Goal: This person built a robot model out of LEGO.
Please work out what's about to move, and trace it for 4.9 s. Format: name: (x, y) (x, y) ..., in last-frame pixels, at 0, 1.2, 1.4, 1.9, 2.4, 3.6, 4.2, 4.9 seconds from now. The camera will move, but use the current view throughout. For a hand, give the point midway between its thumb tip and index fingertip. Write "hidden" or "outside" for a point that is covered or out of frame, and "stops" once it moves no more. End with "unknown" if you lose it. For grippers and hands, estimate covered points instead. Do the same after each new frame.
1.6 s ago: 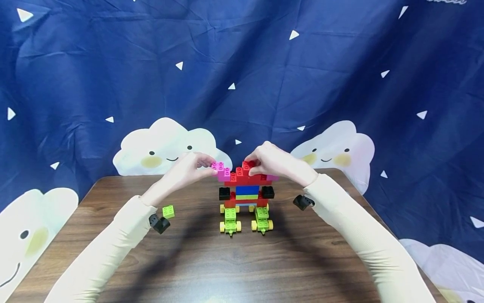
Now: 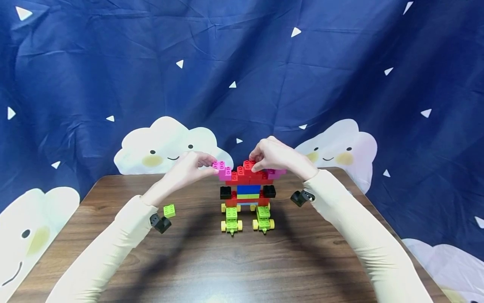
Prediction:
small lime green square brick: (169, 210) (169, 210) (169, 210) (169, 210) (169, 210) (171, 210) (176, 195) (187, 163)
left hand: (223, 167) (223, 167) (223, 167) (211, 171) (175, 197) (174, 212) (176, 196) (187, 163)

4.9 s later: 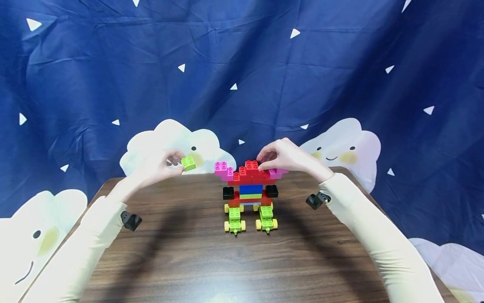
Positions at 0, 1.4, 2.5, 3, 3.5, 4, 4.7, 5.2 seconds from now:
small lime green square brick: (188, 163) (240, 156) (252, 161) stops
left hand: (189, 164) (241, 156) (255, 160) (260, 160) (261, 160) (261, 160) (259, 160) (256, 160)
right hand: (265, 165) (293, 163) (293, 165) (293, 166) (293, 165) (292, 165) (302, 160) (325, 160)

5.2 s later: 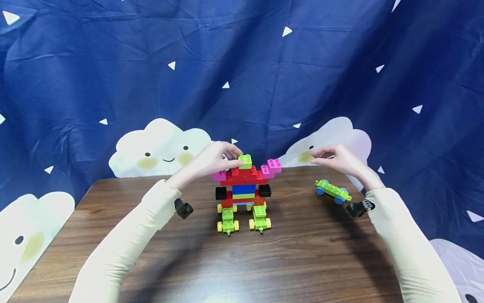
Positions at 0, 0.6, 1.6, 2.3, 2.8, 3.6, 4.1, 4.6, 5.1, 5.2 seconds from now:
lime green car base with blue wheels: (333, 191) (333, 191) (331, 190) (332, 178) (327, 164) (306, 152) (291, 151) (276, 149) (264, 149) hidden
left hand: (248, 159) (247, 160) (246, 161) (246, 161) (247, 161) (237, 159) (222, 161) (214, 165) (215, 167) unknown
right hand: (318, 159) (333, 178) (335, 189) (335, 178) (330, 164) (311, 151) (299, 148) (288, 147) (277, 146) unknown

